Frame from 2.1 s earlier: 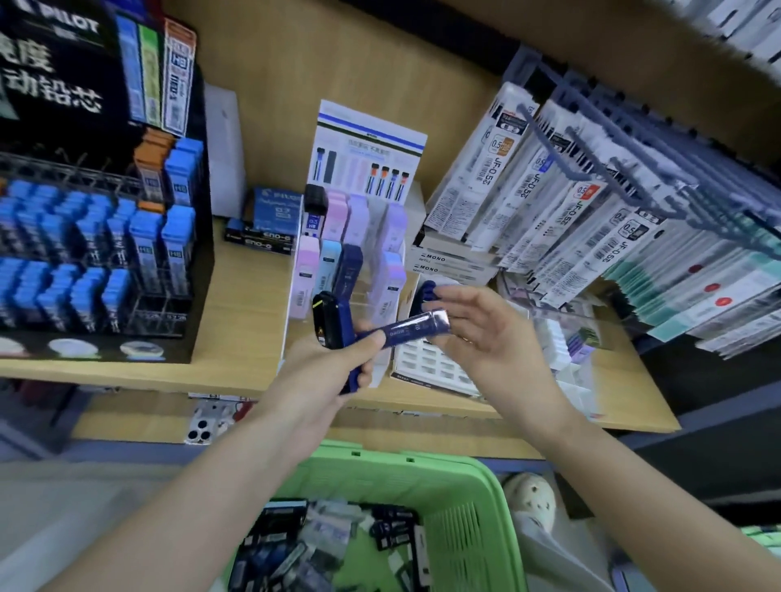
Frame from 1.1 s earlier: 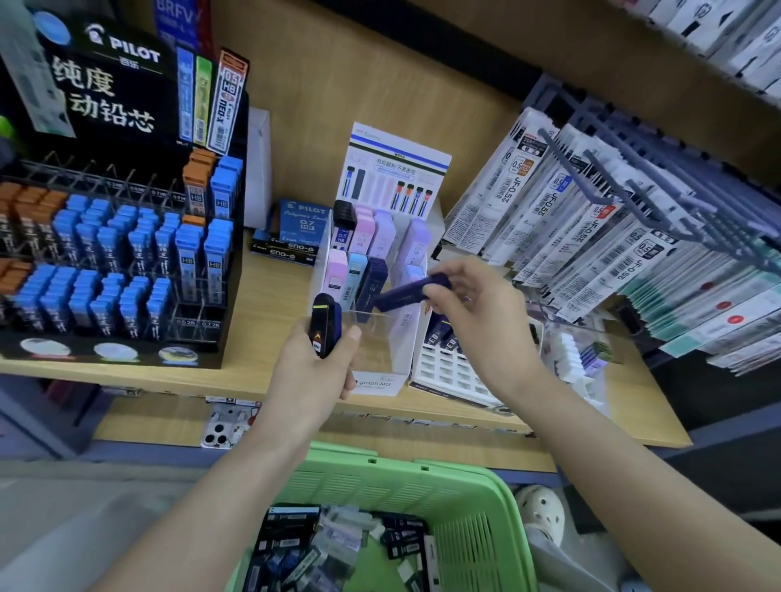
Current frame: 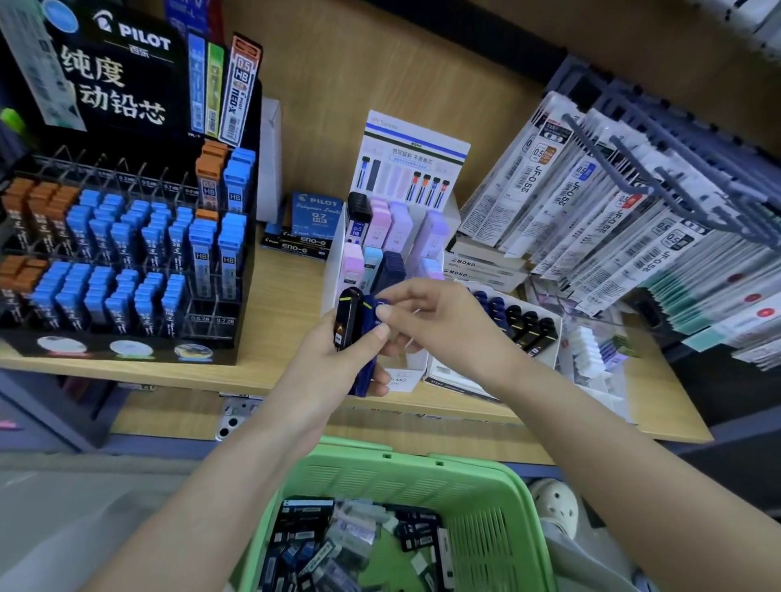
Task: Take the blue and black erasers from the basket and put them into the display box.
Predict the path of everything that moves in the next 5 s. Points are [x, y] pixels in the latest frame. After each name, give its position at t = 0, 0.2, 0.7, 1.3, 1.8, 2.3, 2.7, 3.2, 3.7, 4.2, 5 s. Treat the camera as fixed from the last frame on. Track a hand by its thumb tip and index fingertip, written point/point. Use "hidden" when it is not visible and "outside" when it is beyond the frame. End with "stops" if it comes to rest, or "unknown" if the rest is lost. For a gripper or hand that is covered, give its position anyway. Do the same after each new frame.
blue lead case with yellow stripe: [370, 342] [400, 325] [449, 339] [437, 344] [524, 333] [497, 343] [491, 341] stops
blue lead case with yellow stripe: hidden [362, 354] [399, 338] [385, 329] [394, 326] [400, 328] [406, 328] [433, 359] [494, 325] [478, 336] [473, 334]
black lead case with yellow stripe: [354, 317] [359, 323] [393, 334] [378, 326] [384, 322] [392, 322] [398, 322] [427, 344] [407, 330] [413, 332] [428, 333]
black lead case with yellow stripe: [343, 319] [350, 324] [382, 333] [366, 327] [373, 325] [382, 326] [389, 327] [412, 346] [391, 334] [393, 333] [404, 335]
left hand: [386, 320]/[389, 311] [390, 321]/[401, 322] [422, 352]/[416, 349] [407, 344]/[405, 343] [405, 328]/[407, 320] [412, 330]/[409, 328] [419, 331]/[415, 331] [442, 359]/[449, 341] [420, 339]/[420, 330] [418, 337]/[424, 319] [433, 344]/[432, 330]
right hand: [375, 308]/[371, 307] [419, 293]/[413, 287] [428, 318]/[413, 301] [447, 334]/[449, 324] [524, 325]/[524, 319] [501, 337]/[492, 328] [504, 335]/[503, 328] [443, 332]/[439, 345] [508, 319]/[504, 310] [492, 323]/[483, 320] [479, 317]/[479, 305]

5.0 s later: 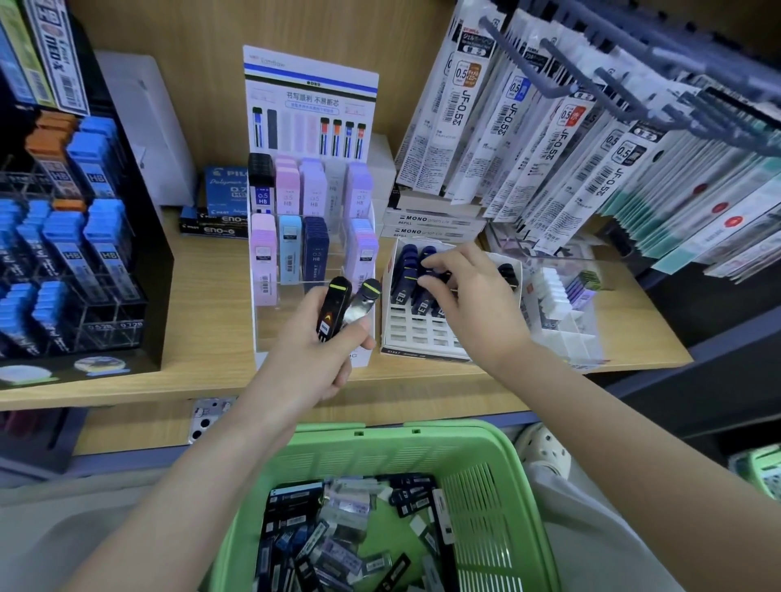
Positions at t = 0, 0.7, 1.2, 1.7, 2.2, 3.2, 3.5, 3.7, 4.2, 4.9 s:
black lead case with yellow stripe: [361, 303] [490, 303] [474, 296] [468, 295] stops
black lead case with yellow stripe: [332, 309] [369, 334] [378, 325] [378, 327] [404, 351] [496, 293] [495, 292] [496, 292] [500, 297] [500, 297]
left hand: [367, 314]/[364, 298] [401, 327]/[396, 326] [386, 324]/[397, 306] [386, 327]/[404, 305] [414, 359]/[417, 362] [438, 370]/[452, 332] [436, 371]/[455, 331] [433, 373]/[453, 333] [413, 390]/[443, 352] [311, 574]/[287, 543]
right hand: [424, 275]/[425, 262] [510, 289]/[510, 283] [483, 280]/[476, 274] [470, 286]/[472, 278] [417, 349]/[421, 338] [510, 287]/[505, 279] [507, 285]/[499, 273] [499, 285]/[495, 270] [521, 313]/[516, 292] [380, 569]/[374, 537]

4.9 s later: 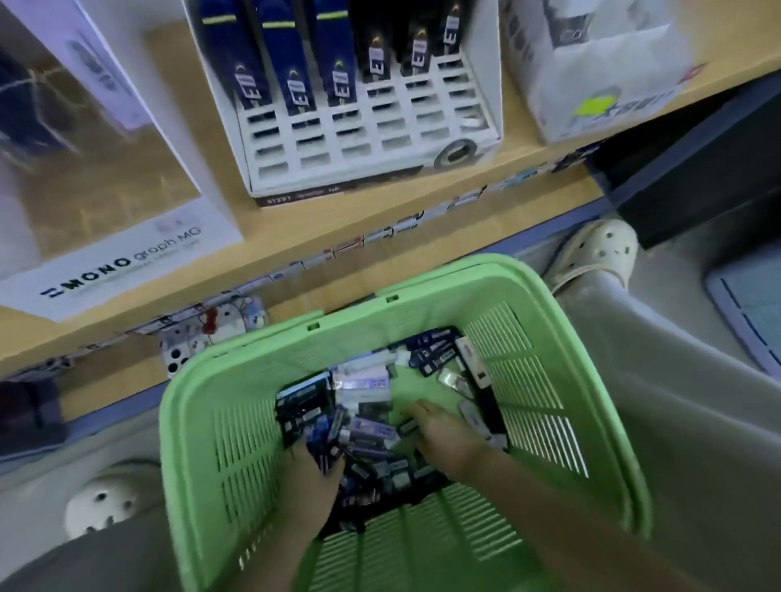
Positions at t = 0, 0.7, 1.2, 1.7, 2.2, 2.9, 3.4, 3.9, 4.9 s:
gray lead case with white cap: hidden hidden hidden hidden hidden hidden [382, 397] [367, 423] outside
purple lead case with green cap: hidden hidden hidden hidden hidden [376, 391] [362, 410] [330, 500] [375, 292]
purple lead case with green cap: hidden [375, 426] [371, 408] [356, 429] [333, 448] hidden hidden hidden hidden
striped MONO lead case with black cap: hidden [359, 460] [355, 420] [329, 412] [308, 421] [313, 433] [306, 417] [277, 480] [314, 276]
left hand: [342, 455]/[313, 433] [338, 438]/[331, 435] [330, 391]/[338, 392] [344, 392]/[350, 395] [325, 401]/[325, 397] [337, 417]/[341, 417] [335, 385]/[339, 402] [320, 411]/[331, 443] [391, 38]/[404, 154]
right hand: [412, 432]/[400, 404] [380, 427]/[384, 424] [376, 412]/[374, 415] [367, 413]/[356, 409] [354, 382]/[367, 376] [383, 382]/[381, 380] [367, 384]/[363, 385] [395, 445]/[391, 398] outside

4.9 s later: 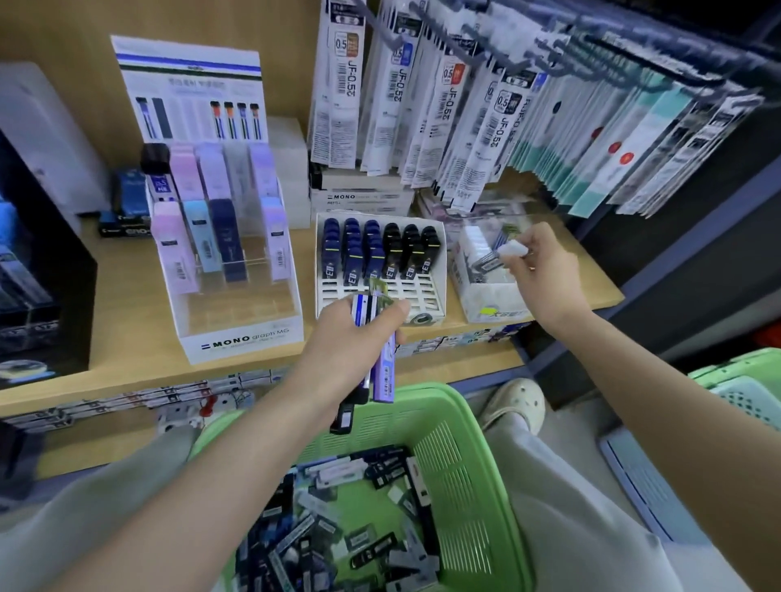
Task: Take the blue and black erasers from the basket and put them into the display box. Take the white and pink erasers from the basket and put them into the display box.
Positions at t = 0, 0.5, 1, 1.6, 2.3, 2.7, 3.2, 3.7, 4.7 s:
gray lead case with white cap: [498, 258] [495, 261] [480, 268] [480, 258] stops
purple lead case with green cap: [384, 364] [403, 356] [408, 357] [389, 337] [432, 324] [534, 251] [519, 240] [511, 246] [510, 241]
purple lead case with green cap: hidden hidden hidden hidden [401, 320] [419, 315] [429, 304] [433, 304] [467, 289]
striped MONO lead case with black cap: [364, 354] [382, 346] [386, 347] [358, 337] [366, 339] [380, 342] [390, 341] stops
striped MONO lead case with black cap: [345, 403] [366, 395] [369, 395] [357, 379] [350, 390] [366, 392] [377, 388] stops
left hand: [405, 292]/[402, 320] [421, 288]/[417, 317] [423, 290]/[422, 317] [398, 272]/[388, 282] [419, 292]/[410, 297] [420, 288]/[416, 306] [427, 288]/[426, 303] [428, 291]/[429, 306] [423, 297]/[409, 305]
right hand: [506, 254]/[514, 249] [502, 257]/[504, 254] [484, 261]/[484, 260] [397, 316]/[399, 329] [424, 328]/[414, 322] [535, 243]/[544, 233] [541, 224]/[531, 222] [526, 242]/[526, 234] [450, 285]/[447, 287]

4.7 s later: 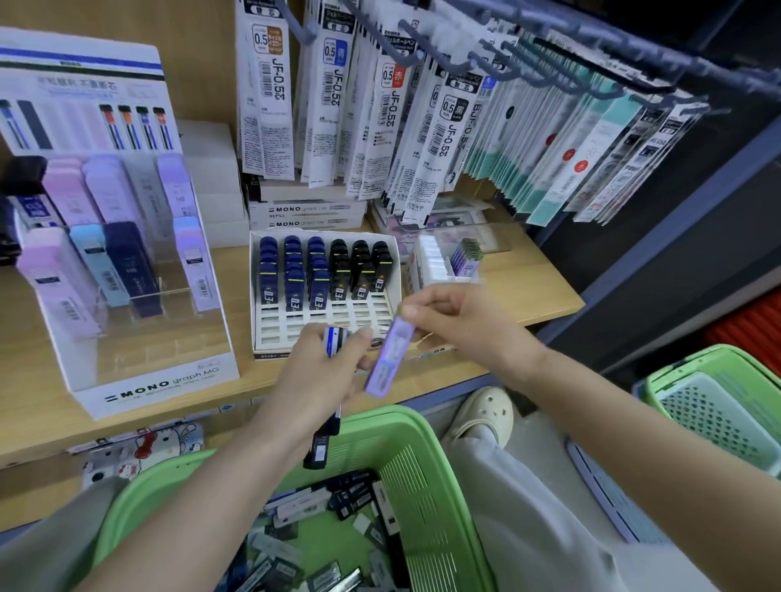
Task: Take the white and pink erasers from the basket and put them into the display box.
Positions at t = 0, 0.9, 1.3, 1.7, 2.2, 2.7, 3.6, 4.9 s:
purple lead case with green cap: [392, 353] [471, 274] [468, 269] stops
purple lead case with green cap: hidden [351, 372] [352, 370] [356, 379] [383, 326] [490, 266] [471, 277] [467, 276]
striped MONO lead case with black cap: [333, 378] [330, 383] [328, 382] [331, 389] [318, 380] [326, 383] [352, 360] [332, 351]
striped MONO lead case with black cap: [318, 439] [330, 428] [329, 428] [324, 437] [310, 437] [320, 429] [337, 424] [270, 438]
left hand: [371, 326]/[357, 334] [365, 326]/[376, 341] [364, 323]/[370, 334] [373, 324]/[385, 348] [367, 324]/[362, 355] [337, 335]/[342, 344] [355, 326]/[367, 339] [323, 328]/[315, 333]
right hand: [401, 311]/[397, 314] [483, 258]/[479, 253] [481, 248]/[478, 239] [366, 325]/[360, 336] [418, 295]/[390, 290] [513, 250]/[505, 237] [478, 265]/[478, 256] [317, 362]/[324, 342]

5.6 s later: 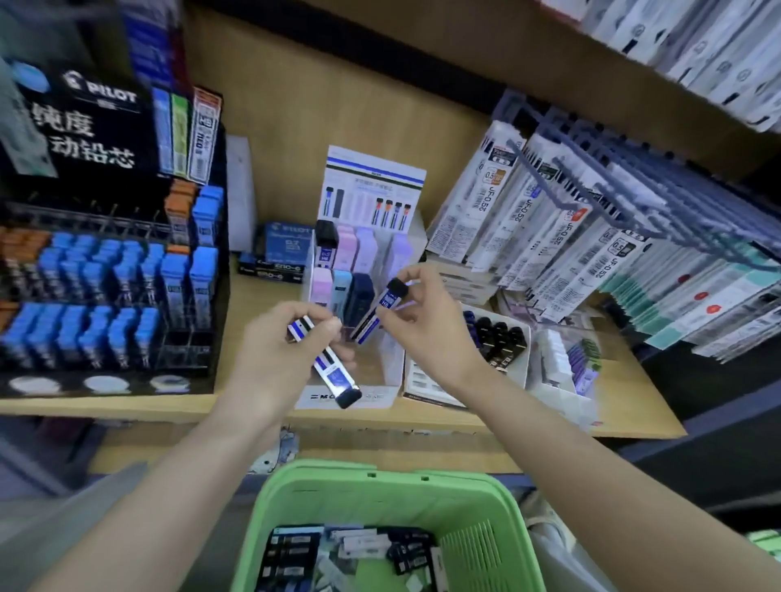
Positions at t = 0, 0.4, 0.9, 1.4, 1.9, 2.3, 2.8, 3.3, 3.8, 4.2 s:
striped MONO lead case with black cap: [378, 312] [326, 339] [315, 349] [314, 347] [314, 347] [314, 347] [314, 347] [314, 347] [314, 347] hidden
striped MONO lead case with black cap: [325, 363] [241, 360] [249, 325] [298, 378] [352, 342] [325, 351] [315, 358] [314, 357] [314, 357] hidden
left hand: [330, 319]/[335, 318] [241, 305]/[252, 310] [230, 310]/[235, 307] [277, 376]/[278, 380] [303, 303]/[315, 278] [294, 294]/[329, 270] [258, 350]/[260, 347] outside outside/[325, 587] outside
right hand: [377, 304]/[392, 284] [327, 327]/[332, 324] [318, 337]/[319, 323] [306, 369]/[298, 359] [361, 328]/[365, 323] [331, 335]/[334, 323] [321, 342]/[322, 327] [391, 530]/[394, 523] outside outside

